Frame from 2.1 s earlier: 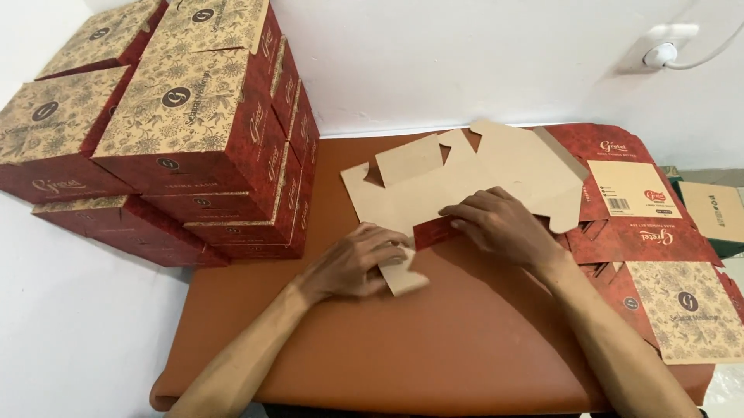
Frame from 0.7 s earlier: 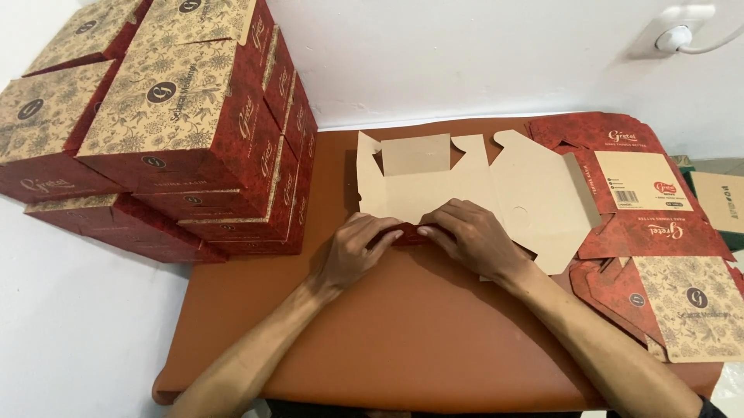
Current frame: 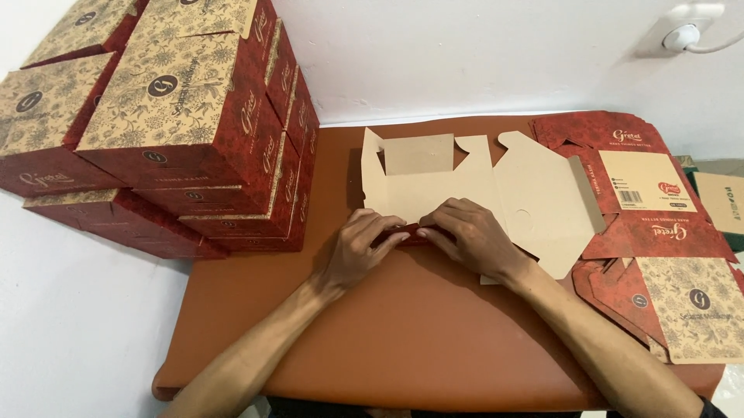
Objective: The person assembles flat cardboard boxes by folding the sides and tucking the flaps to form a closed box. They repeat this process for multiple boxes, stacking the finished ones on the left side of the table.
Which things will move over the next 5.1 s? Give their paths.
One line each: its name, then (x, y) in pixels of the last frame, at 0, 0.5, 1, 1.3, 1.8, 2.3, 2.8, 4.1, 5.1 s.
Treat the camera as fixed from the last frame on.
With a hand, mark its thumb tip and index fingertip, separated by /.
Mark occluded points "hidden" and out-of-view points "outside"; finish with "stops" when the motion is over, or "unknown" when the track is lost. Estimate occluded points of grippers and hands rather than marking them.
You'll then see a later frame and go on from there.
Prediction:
red and tan cardboard box: (463, 194) (461, 192) (459, 192) (451, 191) (434, 184) (422, 184) (415, 185) (423, 212) (415, 193)
left hand: (407, 232)/(406, 222) (411, 238)/(408, 223) (410, 243)/(413, 214) (398, 231)/(400, 205) (383, 219)/(380, 195) (395, 229)/(395, 205) (400, 232)/(400, 207) (358, 238)/(388, 213) (398, 239)/(403, 207)
right hand: (422, 230)/(422, 226) (421, 236)/(417, 232) (422, 237)/(431, 236) (436, 234)/(432, 213) (501, 235)/(472, 214) (442, 220)/(444, 211) (431, 227)/(434, 220) (493, 193)/(479, 172) (429, 229)/(440, 229)

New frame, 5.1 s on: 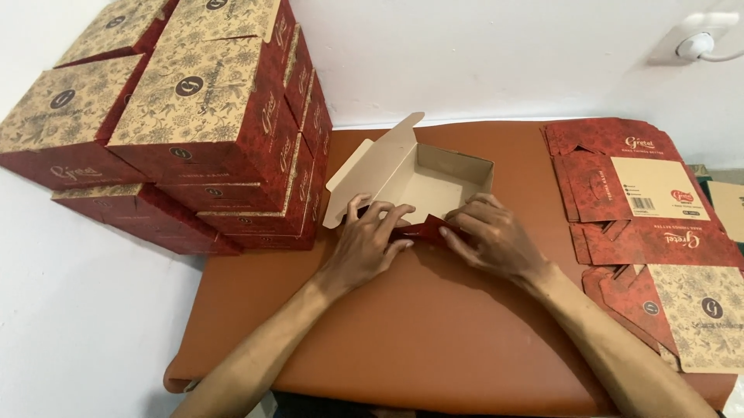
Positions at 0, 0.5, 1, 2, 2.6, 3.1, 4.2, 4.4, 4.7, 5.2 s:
red and tan cardboard box: (425, 195) (429, 197) (428, 195) (428, 186) (417, 192) (420, 192) (420, 237) (418, 220) (430, 220) (431, 224)
left hand: (407, 240)/(413, 209) (404, 239)/(411, 206) (408, 241)/(414, 206) (388, 242)/(403, 232) (397, 219)/(400, 207) (418, 239)/(426, 219) (369, 206)/(364, 179) (359, 203)/(358, 188) (358, 198)/(355, 181) (384, 214)/(382, 191)
right hand: (439, 231)/(450, 231) (445, 232)/(459, 239) (441, 234)/(457, 235) (454, 222)/(462, 209) (433, 236)/(444, 232) (430, 235)/(435, 226) (485, 184)/(482, 178) (500, 180)/(523, 151) (489, 180)/(491, 174) (486, 204)/(493, 174)

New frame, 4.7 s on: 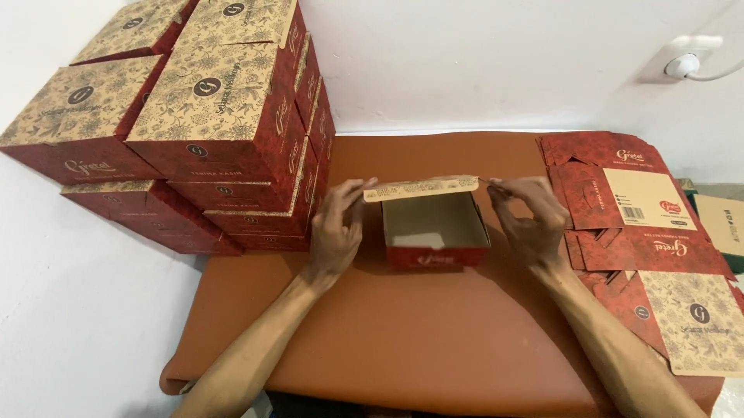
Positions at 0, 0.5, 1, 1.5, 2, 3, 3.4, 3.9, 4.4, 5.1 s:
left hand: (363, 200)/(361, 183) (388, 216)/(387, 193) (393, 227)/(396, 197) (386, 230)/(396, 198) (392, 257)/(408, 210) (408, 259)/(422, 231) (411, 270)/(427, 243) (415, 262)/(427, 233) (413, 267)/(389, 178) (425, 286)/(384, 200)
right hand: (490, 186)/(492, 179) (486, 208)/(493, 180) (486, 209)/(491, 189) (488, 220)/(485, 201) (476, 259)/(455, 211) (446, 255)/(437, 224) (432, 260)/(421, 233) (430, 253)/(423, 229) (460, 227)/(445, 191) (477, 217)/(459, 178)

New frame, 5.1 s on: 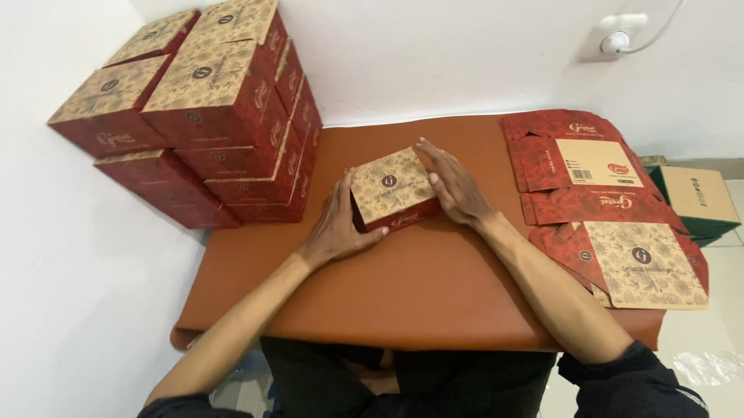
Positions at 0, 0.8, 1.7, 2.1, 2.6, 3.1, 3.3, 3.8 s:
red and tan cardboard box: (393, 189) (211, 262) (195, 245) stops
flat red and tan box blank: (608, 203) (608, 203) (608, 203) (608, 203) (608, 203) (588, 192) (593, 188) (604, 195)
left hand: (390, 236)/(353, 167) (244, 292)/(145, 293) (225, 270)/(141, 271) (328, 252)/(303, 199) (383, 220)/(393, 201) (377, 220)/(381, 208) (374, 222)/(377, 212) (377, 224)/(380, 215)
right hand: (432, 175)/(417, 146) (427, 175)/(413, 159) (426, 178)/(420, 157) (480, 163)/(503, 134) (520, 161)/(531, 163) (509, 139)/(510, 141) (524, 134)/(536, 128) (549, 128)/(560, 126)

